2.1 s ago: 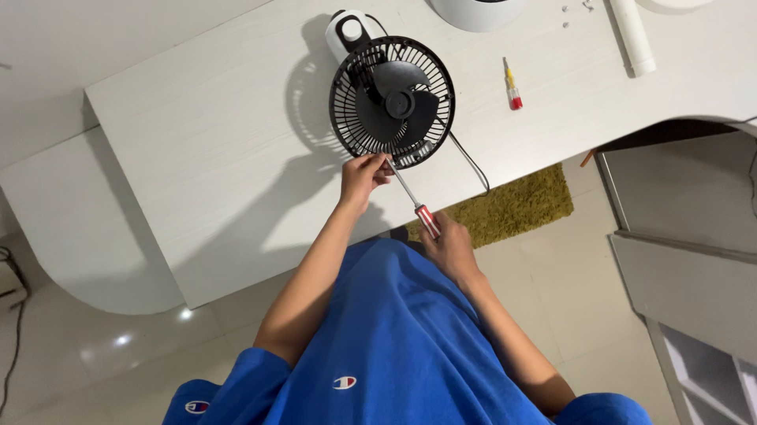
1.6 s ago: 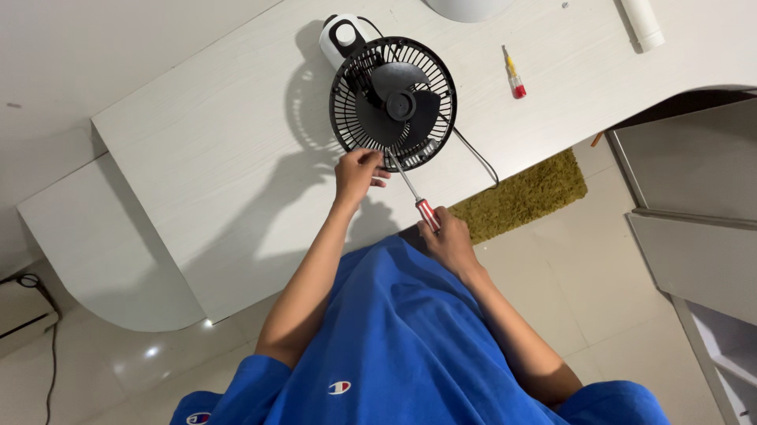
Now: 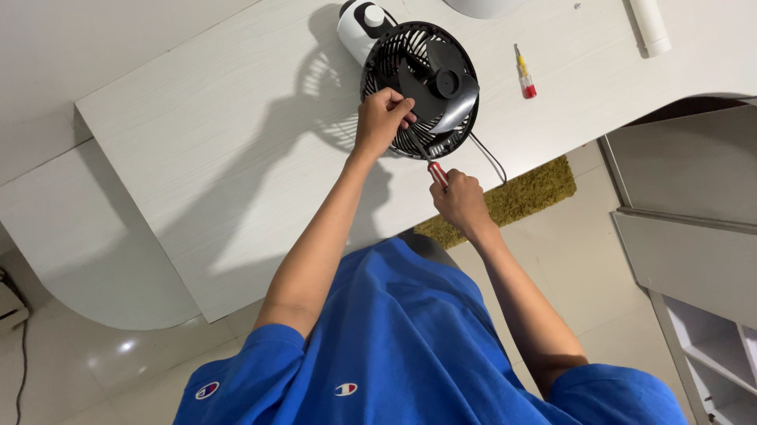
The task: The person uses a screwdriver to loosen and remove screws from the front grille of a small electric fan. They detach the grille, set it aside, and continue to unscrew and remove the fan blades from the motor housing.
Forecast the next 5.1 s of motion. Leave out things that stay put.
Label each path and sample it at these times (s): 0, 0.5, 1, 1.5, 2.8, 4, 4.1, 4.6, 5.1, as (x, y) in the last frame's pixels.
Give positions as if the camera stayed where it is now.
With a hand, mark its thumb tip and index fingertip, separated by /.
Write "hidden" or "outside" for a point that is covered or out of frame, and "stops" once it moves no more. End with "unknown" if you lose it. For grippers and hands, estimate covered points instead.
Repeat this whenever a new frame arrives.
screwdriver with red and white handle: (431, 164) (431, 163) (433, 159) (435, 152) (431, 129) stops
left hand: (411, 99)/(408, 107) (411, 100)/(409, 107) (411, 102)/(408, 109) (411, 103)/(408, 111) (407, 101)/(407, 111) (395, 112)/(390, 126) (395, 110)/(388, 124) (398, 105)/(393, 117) (403, 107)/(393, 102)
right hand: (438, 183)/(448, 190) (439, 181)/(451, 190) (441, 175)/(454, 184) (442, 165)/(454, 156) (433, 139)/(444, 116) (433, 133)/(447, 123) (432, 135)/(452, 117) (438, 142)/(452, 116) (446, 148)/(452, 117)

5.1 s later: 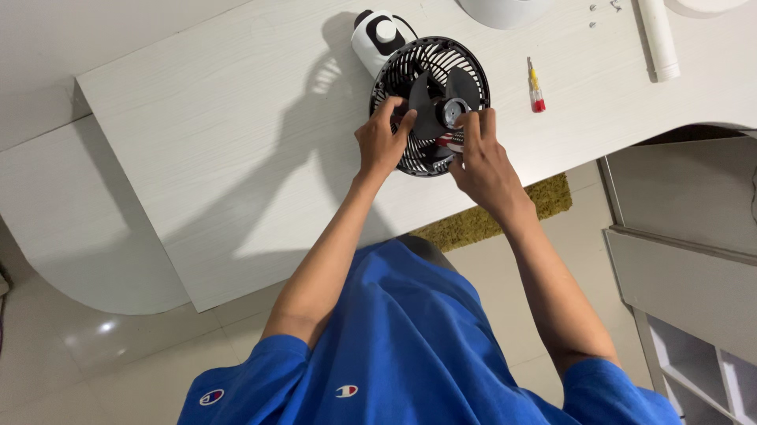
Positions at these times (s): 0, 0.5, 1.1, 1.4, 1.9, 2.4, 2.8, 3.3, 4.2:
right hand: (455, 156)/(464, 126) (452, 153)/(466, 131) (446, 148)/(467, 132) (446, 153)/(465, 134) (439, 148)/(469, 138) (440, 146)/(463, 137) (439, 149)/(464, 135) (437, 151)/(460, 136) (440, 161)/(454, 148)

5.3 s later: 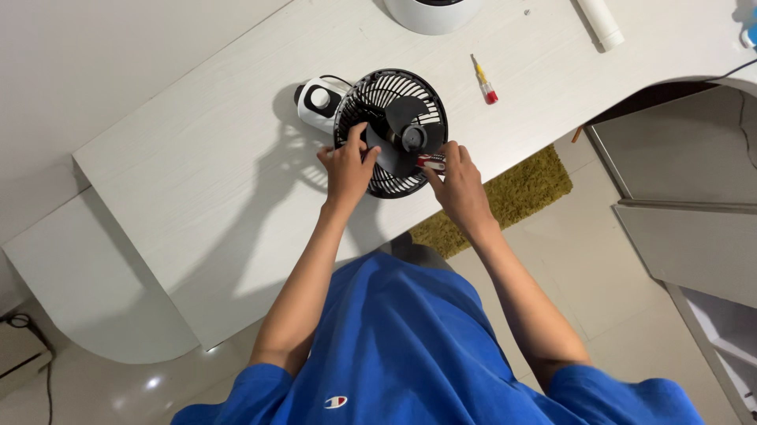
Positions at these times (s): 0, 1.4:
left hand: (377, 150)/(365, 124) (395, 143)/(417, 124)

